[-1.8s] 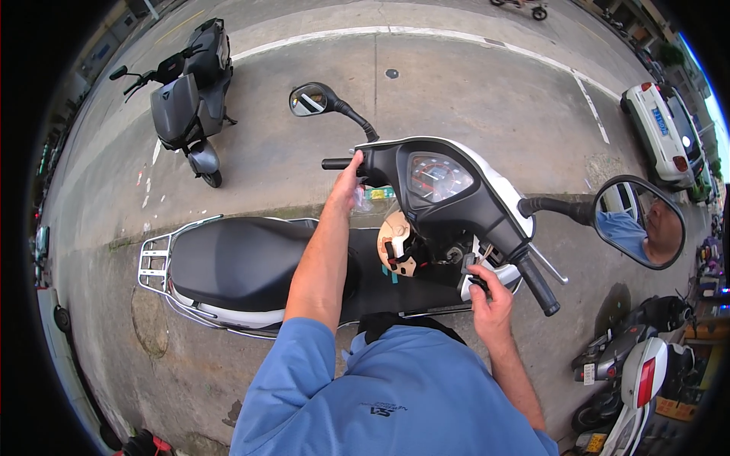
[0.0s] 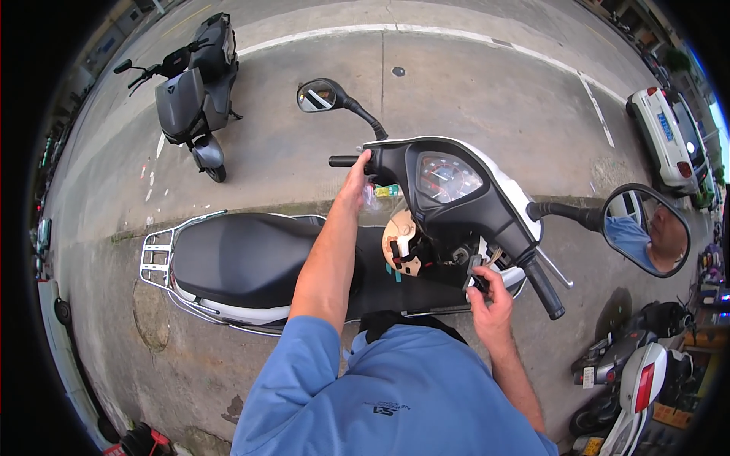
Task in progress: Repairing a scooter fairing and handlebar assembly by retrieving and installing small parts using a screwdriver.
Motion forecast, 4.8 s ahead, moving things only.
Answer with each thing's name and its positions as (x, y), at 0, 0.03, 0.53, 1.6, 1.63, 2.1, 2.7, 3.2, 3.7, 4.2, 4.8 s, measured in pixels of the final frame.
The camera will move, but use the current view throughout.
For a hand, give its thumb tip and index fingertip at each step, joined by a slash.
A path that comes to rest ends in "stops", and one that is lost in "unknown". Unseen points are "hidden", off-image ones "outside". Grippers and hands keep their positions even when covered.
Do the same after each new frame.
small clear plastic pouch: (371, 197) (371, 198) (371, 198) (352, 362) (353, 369) (399, 419) outside outside outside outside outside
left hand: (367, 147)/(377, 166) (368, 145)/(378, 165) (368, 151)/(380, 167) (335, 344)/(340, 348) (333, 354)/(339, 357) (382, 419)/(391, 415) outside outside outside outside outside
right hand: (470, 290)/(476, 271) (470, 290)/(476, 271) (475, 290)/(483, 264) (419, 321)/(412, 315) (414, 321)/(407, 316) (346, 384)/(340, 383) (308, 367)/(311, 359) (252, 425)/(253, 426) outside outside outside

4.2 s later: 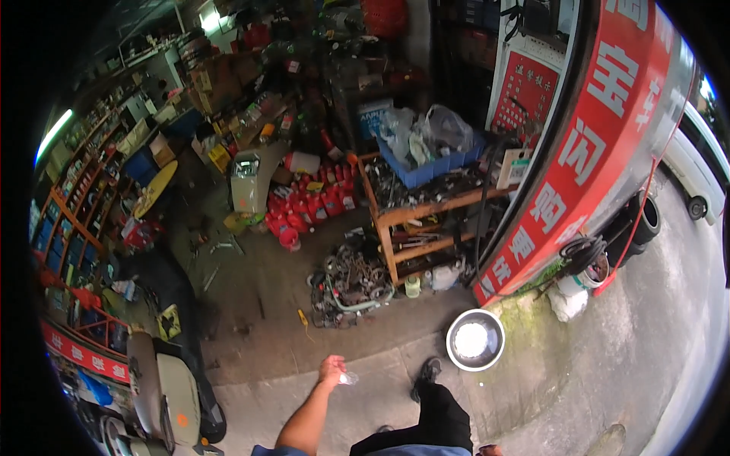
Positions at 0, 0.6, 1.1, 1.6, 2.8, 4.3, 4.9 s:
small clear plastic pouch: (347, 377) (358, 306) (356, 189) hidden hidden hidden hidden
large clear bag of packets: (399, 132) (399, 132) (399, 132) (415, 126) (412, 145) stops
crumpled translucent plastic bag: (447, 129) (447, 129) (447, 129) (447, 129) (450, 136) (448, 147) (450, 153)
left hand: (340, 370)/(344, 361) (350, 285)/(356, 285) (354, 168)/(352, 167) (419, 140)/(420, 129) (403, 159)/(400, 156) stops
right hand: (485, 438)/(484, 439) (454, 286)/(454, 284) (463, 138)/(478, 120) (412, 168)/(415, 161) (447, 164)/(453, 155) (432, 166)/(442, 153) (413, 175)/(423, 164)

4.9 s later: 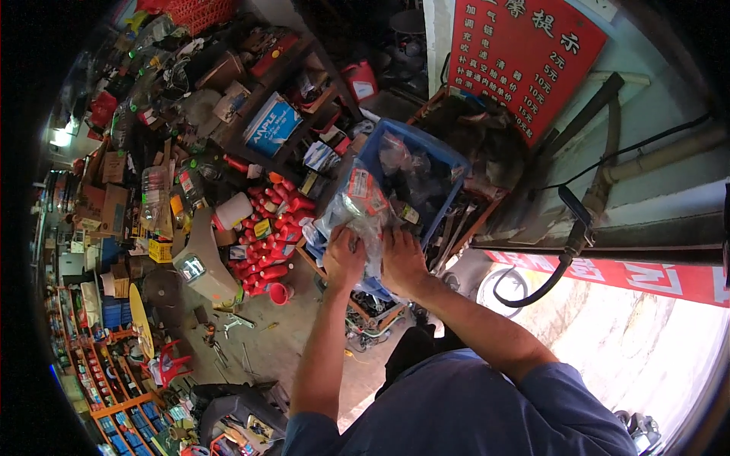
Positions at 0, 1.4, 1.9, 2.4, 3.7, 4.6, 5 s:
large clear bag of packets: (356, 217) (365, 223) (370, 224) stops
crumpled translucent plastic bag: (420, 188) (414, 192) (446, 185) (444, 183) (458, 178) (477, 187) (477, 187)
right hand: (388, 259)/(390, 231) (405, 233)/(409, 209) (454, 187)/(458, 170) (445, 192)/(442, 175) (454, 179)/(453, 176) (424, 185)/(426, 180) (426, 182)/(427, 180)

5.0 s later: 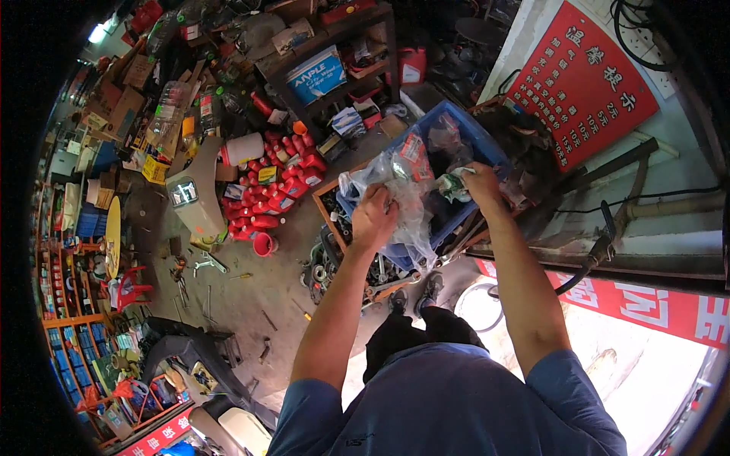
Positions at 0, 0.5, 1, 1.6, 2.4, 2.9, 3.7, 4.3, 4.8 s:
large clear bag of packets: (401, 194) (399, 196) (400, 190) (369, 192) (414, 175) (433, 178) (405, 175) stops
crumpled translucent plastic bag: (513, 188) (513, 188) (481, 173) (441, 158) (440, 140) (467, 147) stops
green-printed parts packet: (454, 185) (460, 170) hidden hidden hidden hidden hidden hidden hidden
clear bag of dark parts: hidden hidden hidden hidden (373, 204) (380, 198) (374, 209) (372, 223) (380, 229)
left hand: (394, 202)/(388, 196) (392, 202)/(387, 194) (399, 192)/(394, 183) (370, 182)/(352, 170) (458, 192)/(431, 168) (378, 202)/(368, 187) (358, 201)/(359, 193) (356, 224)/(355, 205) (368, 239)/(366, 223)
right hand: (463, 172)/(462, 171) (478, 165)/(479, 157) (431, 194)/(438, 161) (462, 158)/(461, 140) (443, 167)/(456, 141) (450, 161)/(459, 132) (419, 202)/(415, 191) (381, 208)/(380, 196) (396, 235)/(394, 204)

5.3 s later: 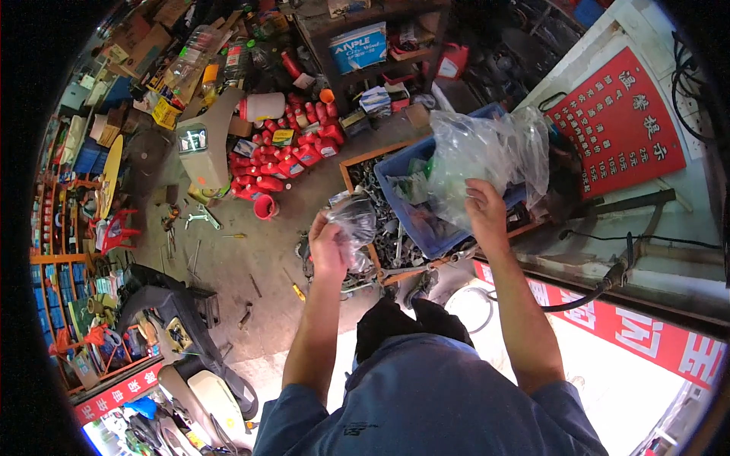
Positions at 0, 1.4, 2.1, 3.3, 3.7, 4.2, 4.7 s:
clear bag of dark parts: (352, 223) (370, 231) (376, 226) (409, 181) stops
small parts bag with green label: (454, 203) (462, 206) (469, 201) (458, 215) (420, 263) (426, 296) (366, 319)
left hand: (339, 225)/(336, 217) (357, 230)/(359, 215) (363, 224)/(365, 209) (414, 206)/(442, 222) (414, 250)/(420, 240) (425, 298)/(427, 288) (349, 325)/(351, 314)
right hand: (466, 201)/(466, 184) (484, 182)/(452, 184) (484, 192)/(452, 188) (458, 225)/(463, 217) (434, 283)/(427, 278) (438, 300)/(441, 284) (368, 309)/(362, 299)

